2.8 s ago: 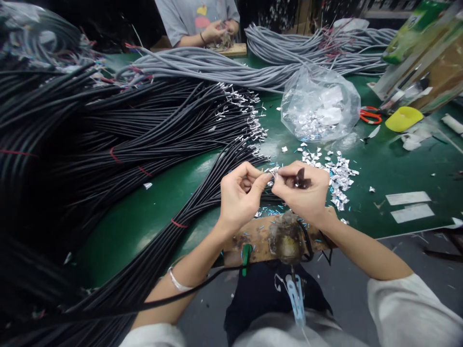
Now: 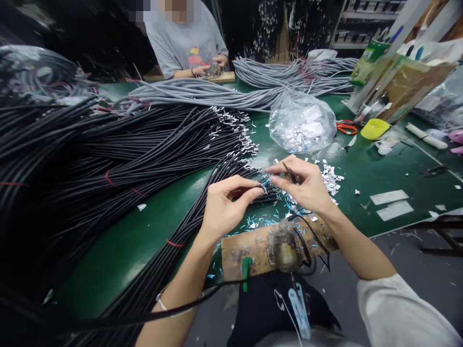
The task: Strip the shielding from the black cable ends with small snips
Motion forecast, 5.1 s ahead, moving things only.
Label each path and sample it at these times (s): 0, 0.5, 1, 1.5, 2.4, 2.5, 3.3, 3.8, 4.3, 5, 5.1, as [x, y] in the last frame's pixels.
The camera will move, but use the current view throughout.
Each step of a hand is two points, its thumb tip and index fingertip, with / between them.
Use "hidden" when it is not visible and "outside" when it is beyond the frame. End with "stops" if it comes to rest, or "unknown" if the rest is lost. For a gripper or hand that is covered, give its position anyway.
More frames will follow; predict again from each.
small black snips: [292, 174] [290, 186] [284, 169] [286, 177] [286, 174] [285, 172] [281, 186] [282, 186] [282, 188] [291, 175] [283, 185]
black shielded cable: [258, 185] [259, 185] [258, 185] [257, 179] [260, 185] [260, 184] [252, 184] [254, 183] [250, 184] [247, 176] [249, 180]
left hand: [261, 190]/[262, 188] [261, 189]/[262, 188] [263, 188]/[263, 177] [259, 186]/[257, 174] [261, 186]/[265, 193] [262, 187]/[265, 186] [250, 187]/[256, 179] [250, 186]/[257, 178] [250, 183]/[255, 191] [250, 184]/[251, 178] [250, 185]/[249, 179]
right hand: [270, 179]/[266, 172] [269, 187]/[264, 182] [265, 182]/[266, 185] [268, 179]/[268, 185] [266, 181]/[266, 184] [267, 179]/[263, 184] [266, 186]/[255, 180] [265, 185]/[255, 180] [265, 185]/[257, 179] [276, 176]/[271, 164] [271, 184]/[265, 173]

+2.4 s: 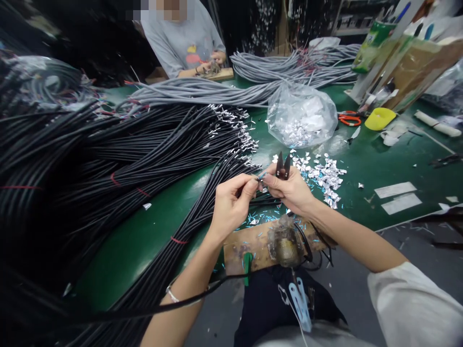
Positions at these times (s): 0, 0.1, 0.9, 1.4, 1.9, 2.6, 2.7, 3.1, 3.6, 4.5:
small black snips: [282, 169] [281, 166] [277, 180] [278, 180] [279, 182] [287, 169] [279, 179] [276, 182] [275, 183] [286, 173]
black shielded cable: [257, 180] [257, 179] [247, 180] [250, 179] [246, 179] [243, 172] [245, 176] [245, 179] [246, 180] [252, 180]
left hand: [258, 181]/[262, 189] [258, 183]/[262, 182] [246, 182]/[252, 175] [246, 182]/[252, 173] [245, 179]/[251, 187] [245, 180]/[247, 174] [246, 181]/[245, 175] [245, 183]/[243, 183] [246, 182]/[243, 186] [253, 182]/[254, 182]
right hand: [261, 176]/[262, 180] [262, 174]/[260, 179] [262, 181]/[251, 175] [260, 180]/[251, 176] [261, 180]/[253, 174] [272, 171]/[266, 158] [267, 179]/[261, 168] [262, 181]/[253, 177] [261, 181]/[252, 178] [266, 173]/[263, 166]

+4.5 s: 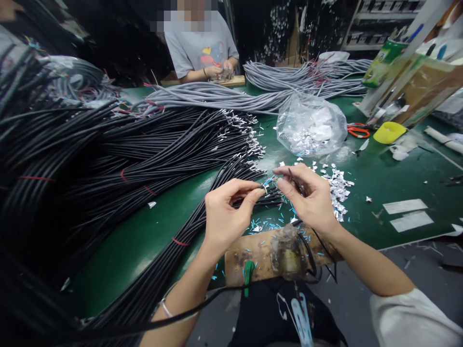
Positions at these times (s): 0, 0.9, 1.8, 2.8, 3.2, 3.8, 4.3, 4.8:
small black snips: [297, 183] [293, 178] [286, 190] [286, 191] [286, 191] [286, 191] [288, 190] [291, 183]
left hand: [262, 190]/[262, 190] [259, 190]/[260, 185] [258, 191]/[259, 186] [256, 189]/[261, 181] [256, 189]/[261, 181] [255, 191]/[261, 182] [256, 189]/[259, 188] [264, 195]/[267, 205]
right hand: [277, 182]/[273, 174] [280, 180]/[275, 168] [272, 189]/[262, 185] [272, 188]/[263, 184] [270, 187]/[260, 186] [272, 187]/[262, 184] [274, 187]/[267, 184] [267, 191]/[277, 195]

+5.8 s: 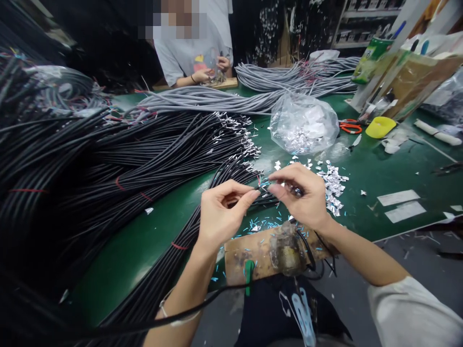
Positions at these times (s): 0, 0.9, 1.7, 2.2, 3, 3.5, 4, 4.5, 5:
small black snips: [292, 189] [280, 191] [277, 178] [285, 172] [298, 168] [290, 183] [288, 188] [291, 188] [291, 190]
left hand: [258, 191]/[256, 195] [263, 192]/[259, 210] [262, 191]/[259, 207] [260, 192]/[259, 200] [254, 186]/[254, 199] [262, 190]/[259, 185] [256, 188]/[261, 195] stops
right hand: [269, 186]/[269, 182] [268, 186]/[274, 192] [277, 179]/[276, 180] [266, 182]/[272, 192] [279, 163]/[276, 175] [274, 181]/[270, 180] [272, 187]/[268, 183] [270, 185]/[266, 183] [273, 189]/[268, 187]

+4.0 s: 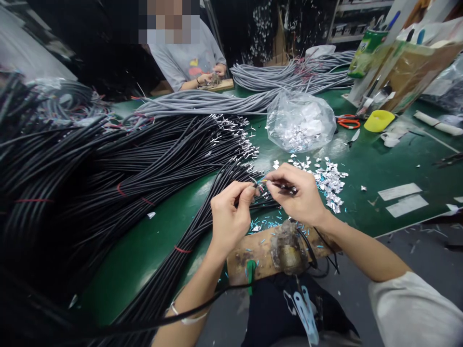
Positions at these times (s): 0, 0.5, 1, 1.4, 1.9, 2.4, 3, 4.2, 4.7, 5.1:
small black snips: [285, 187] [287, 187] [288, 189] [285, 189] [284, 203] [285, 184] [289, 192] [287, 188] [283, 201] [280, 185]
left hand: [253, 188]/[259, 195] [254, 188]/[259, 197] [256, 189]/[261, 196] [258, 192]/[262, 196] [256, 192]/[260, 198] [253, 191]/[257, 206] [251, 188]/[254, 206] [249, 185]/[252, 203] [256, 187]/[253, 208] [256, 191]/[257, 208]
right hand: [269, 186]/[265, 183] [267, 185]/[263, 183] [270, 188]/[265, 186] [269, 184]/[267, 187] [276, 192]/[264, 190] [265, 192]/[265, 197] [266, 195]/[262, 191] [262, 191]/[260, 184] [273, 193]/[264, 186] [262, 193]/[261, 198]

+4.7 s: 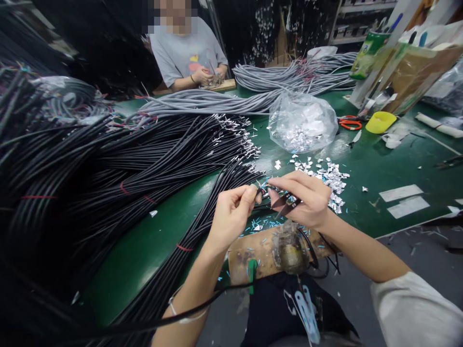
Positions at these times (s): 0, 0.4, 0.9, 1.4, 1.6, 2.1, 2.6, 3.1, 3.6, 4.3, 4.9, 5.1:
small black snips: [285, 200] [282, 185] [293, 184] [294, 188] [294, 188] [294, 190] [296, 192] [292, 196] [295, 193] [298, 185] [299, 193] [292, 191]
right hand: [275, 192]/[267, 185] [264, 192]/[264, 198] [267, 193]/[262, 183] [269, 192]/[261, 183] [269, 192]/[262, 185] [268, 195]/[262, 185] [271, 196]/[261, 186] [273, 197]/[259, 185] [273, 196]/[263, 182] [272, 188]/[266, 179] [278, 189]/[268, 182] [274, 191]/[267, 183]

